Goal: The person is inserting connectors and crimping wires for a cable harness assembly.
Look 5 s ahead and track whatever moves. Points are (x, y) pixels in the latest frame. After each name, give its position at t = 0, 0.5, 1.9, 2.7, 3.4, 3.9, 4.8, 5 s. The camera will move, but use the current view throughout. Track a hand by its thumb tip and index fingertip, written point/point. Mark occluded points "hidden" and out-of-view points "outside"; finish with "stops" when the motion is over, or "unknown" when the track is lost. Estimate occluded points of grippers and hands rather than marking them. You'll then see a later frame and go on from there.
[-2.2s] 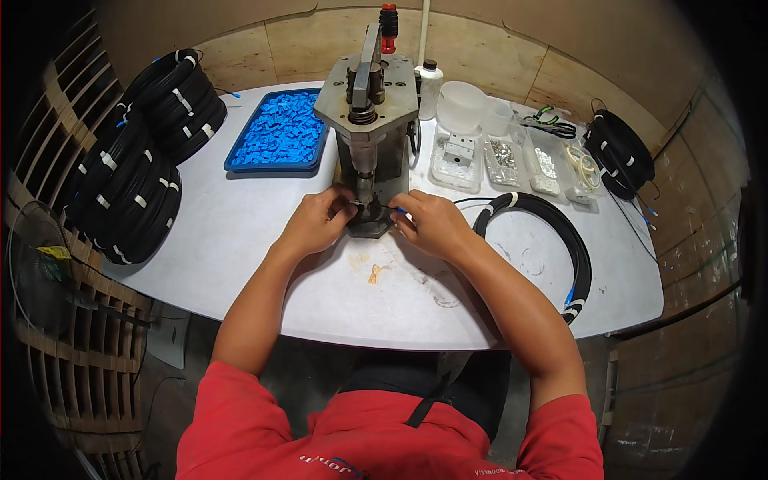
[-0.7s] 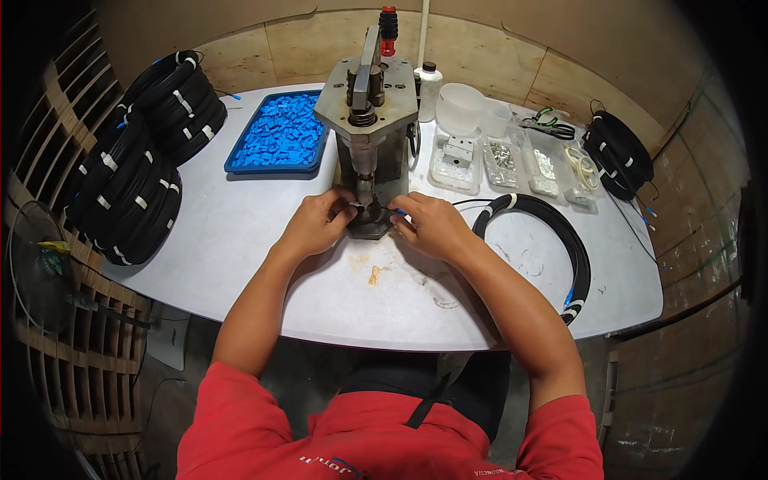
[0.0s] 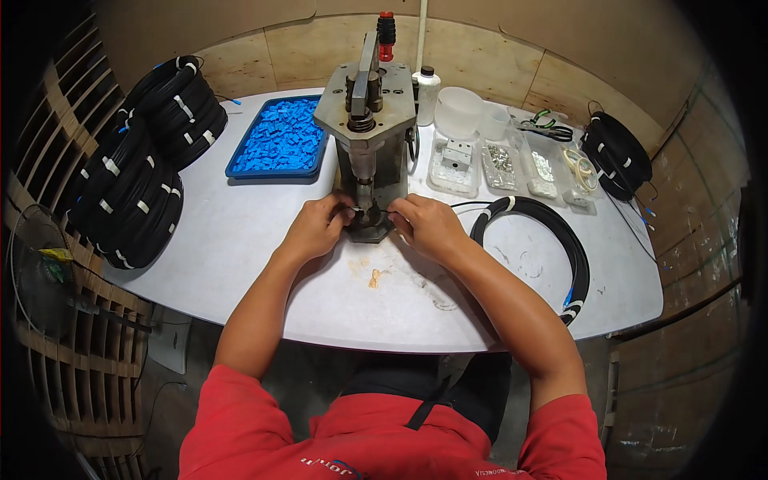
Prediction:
right hand: (395, 219)/(395, 211) (393, 216)/(397, 210) (400, 218)/(391, 208) (400, 217)/(390, 208) (400, 220)/(390, 209) (398, 217)/(392, 208) (403, 204)/(402, 197) (400, 209)/(401, 202)

